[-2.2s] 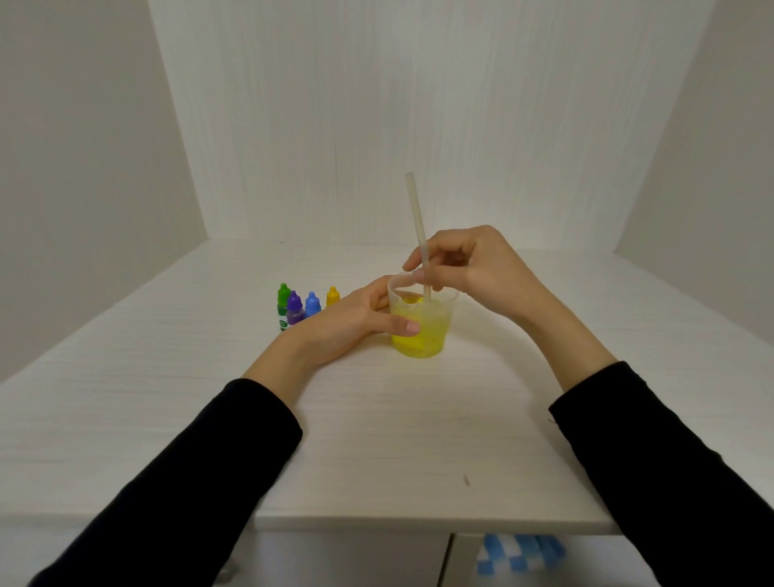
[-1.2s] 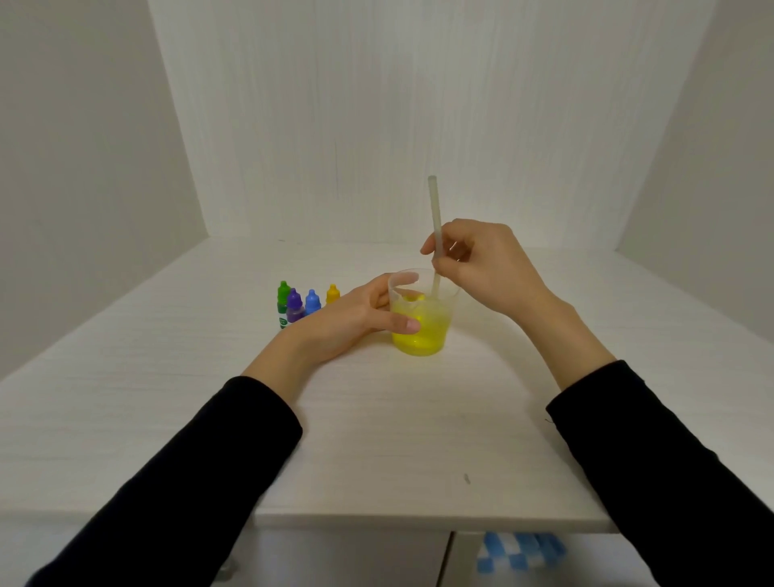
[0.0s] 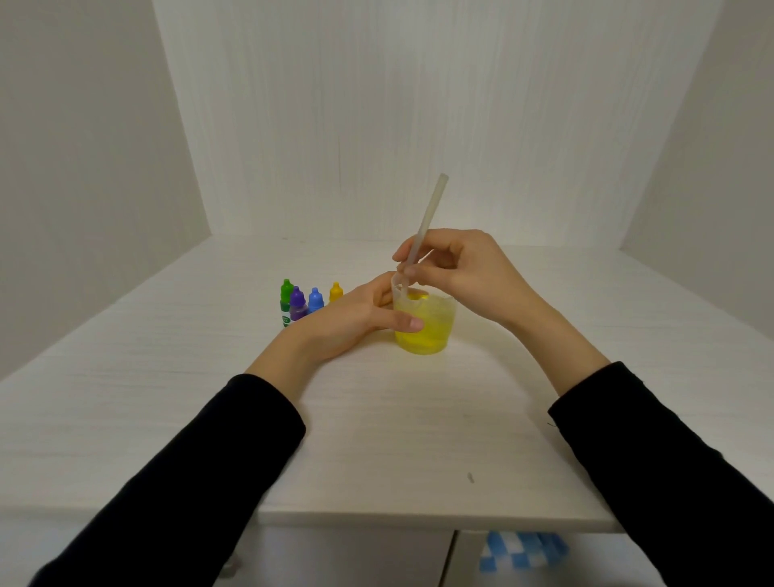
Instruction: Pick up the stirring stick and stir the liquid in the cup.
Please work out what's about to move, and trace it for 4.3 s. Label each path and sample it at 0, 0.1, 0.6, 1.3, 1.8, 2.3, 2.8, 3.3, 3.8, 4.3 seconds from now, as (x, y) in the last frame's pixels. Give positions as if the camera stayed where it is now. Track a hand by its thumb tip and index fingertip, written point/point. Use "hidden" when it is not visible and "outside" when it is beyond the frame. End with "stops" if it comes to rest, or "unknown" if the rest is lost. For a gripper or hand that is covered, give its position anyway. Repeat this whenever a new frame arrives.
translucent stirring stick: (414, 254) (412, 255) (429, 254) (432, 253) (410, 257) (434, 254) (439, 254) (414, 255) (416, 258) (443, 253)
right hand: (407, 268)/(395, 260) (407, 268)/(395, 259) (428, 256)/(413, 250) (426, 276)/(413, 269) (409, 265)/(397, 258) (432, 256)/(420, 253) (433, 273)/(420, 269) (410, 273)/(396, 265) (417, 260)/(405, 253) (441, 264)/(426, 259)

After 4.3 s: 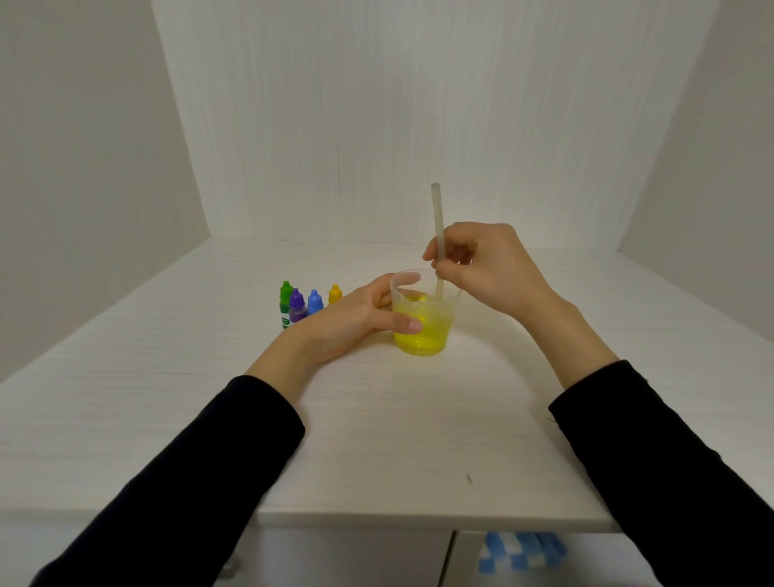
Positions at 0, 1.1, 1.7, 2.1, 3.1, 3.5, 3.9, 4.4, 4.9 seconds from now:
translucent stirring stick: (441, 255) (410, 262) (440, 256) (422, 256) (441, 253) (420, 256) (411, 257) (432, 255) (434, 255)
right hand: (439, 265)/(425, 261) (412, 263)/(399, 257) (437, 270)/(424, 270) (410, 276)/(404, 270) (439, 262)/(420, 255) (409, 274)/(400, 266) (407, 265)/(395, 255) (429, 257)/(414, 252) (432, 271)/(415, 268)

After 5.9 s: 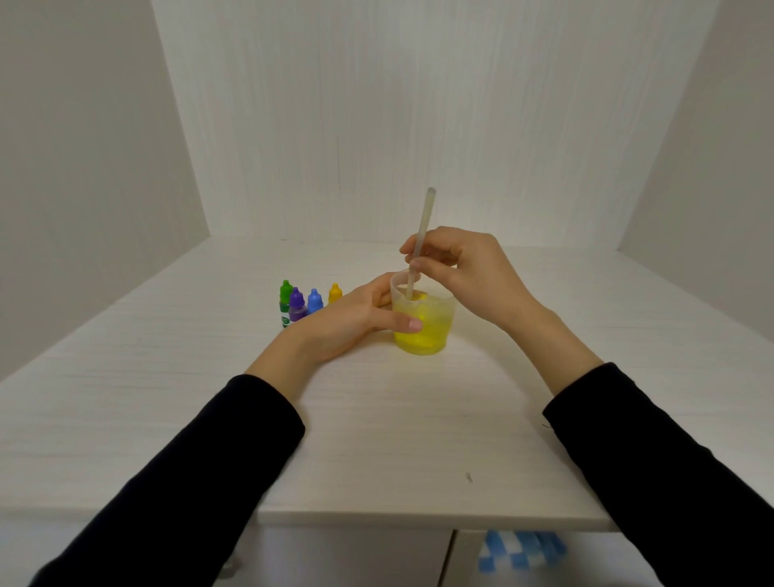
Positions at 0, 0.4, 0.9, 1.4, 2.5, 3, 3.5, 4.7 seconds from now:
translucent stirring stick: (416, 257) (435, 255) (430, 256) (410, 257) (434, 257) (411, 255) (413, 259) (416, 253)
right hand: (413, 260)/(402, 251) (433, 258)/(418, 255) (424, 275)/(411, 271) (405, 267)/(395, 259) (434, 270)/(415, 263) (404, 268)/(394, 260) (413, 258)/(402, 250) (408, 265)/(400, 258)

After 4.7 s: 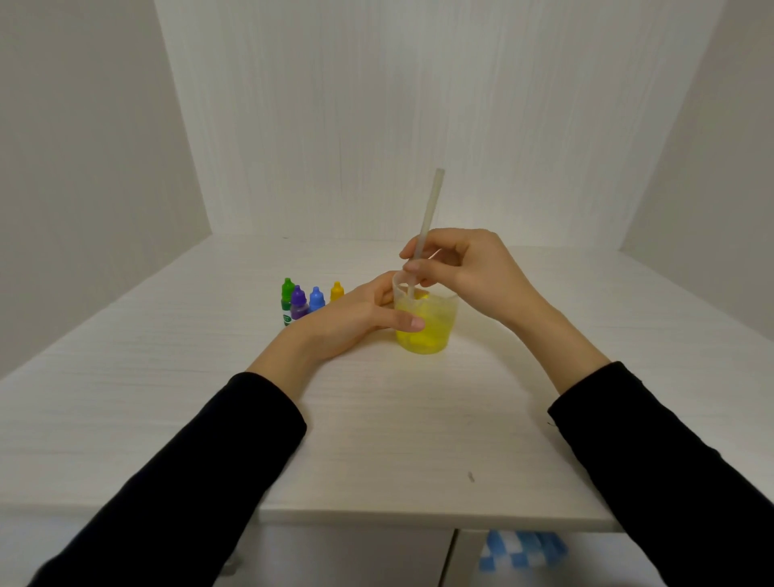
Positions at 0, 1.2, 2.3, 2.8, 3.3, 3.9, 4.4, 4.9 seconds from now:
translucent stirring stick: (418, 252) (433, 255) (440, 251) (429, 253) (423, 250) (428, 253) (439, 254) (418, 253)
right hand: (410, 264)/(403, 256) (425, 263)/(412, 258) (430, 252)/(422, 252) (421, 266)/(410, 263) (411, 262)/(405, 262) (422, 261)/(415, 256) (430, 261)/(413, 252) (407, 270)/(399, 262)

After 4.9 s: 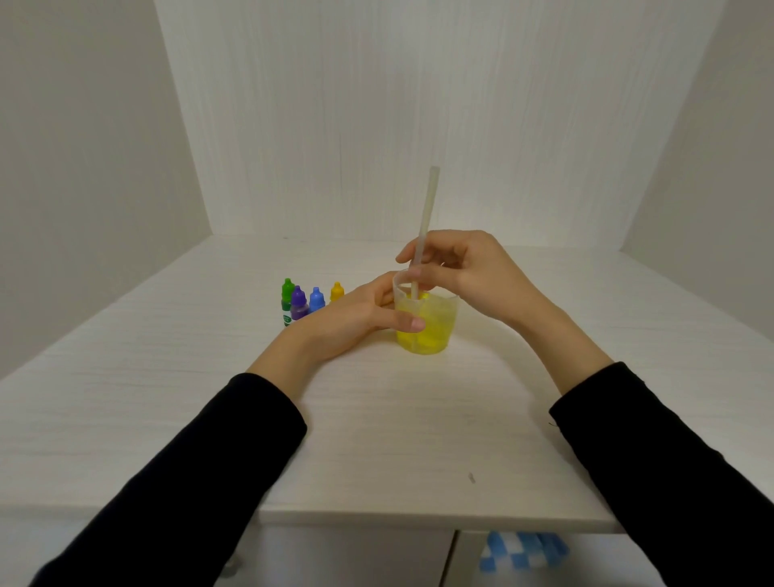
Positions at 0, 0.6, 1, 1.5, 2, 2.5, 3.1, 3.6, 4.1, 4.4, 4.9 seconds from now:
translucent stirring stick: (418, 253) (426, 256) (439, 255) (424, 253) (415, 258) (438, 255) (424, 253) (419, 257) (438, 256) (432, 254) (414, 256)
right hand: (407, 271)/(399, 262) (423, 259)/(412, 254) (434, 263)/(418, 260) (408, 274)/(402, 265) (412, 261)/(402, 256) (433, 261)/(419, 258) (411, 271)/(405, 263) (415, 260)/(406, 255) (433, 264)/(419, 261) (419, 274)/(410, 265) (406, 265)/(398, 259)

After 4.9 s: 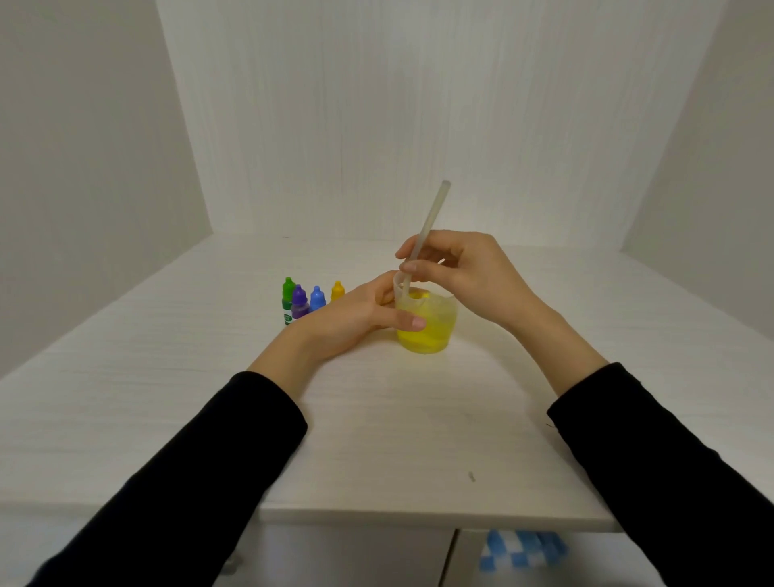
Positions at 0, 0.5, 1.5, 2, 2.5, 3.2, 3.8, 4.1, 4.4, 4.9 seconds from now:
translucent stirring stick: (415, 255) (429, 257) (415, 254) (414, 258) (434, 255) (416, 255) (430, 257) (438, 257) (426, 256) (415, 254)
right hand: (406, 264)/(398, 259) (425, 257)/(413, 255) (405, 270)/(396, 261) (409, 259)/(400, 253) (425, 263)/(413, 260) (408, 265)/(400, 260) (425, 256)/(417, 256) (428, 258)/(418, 260) (409, 269)/(407, 269) (407, 263)/(396, 258)

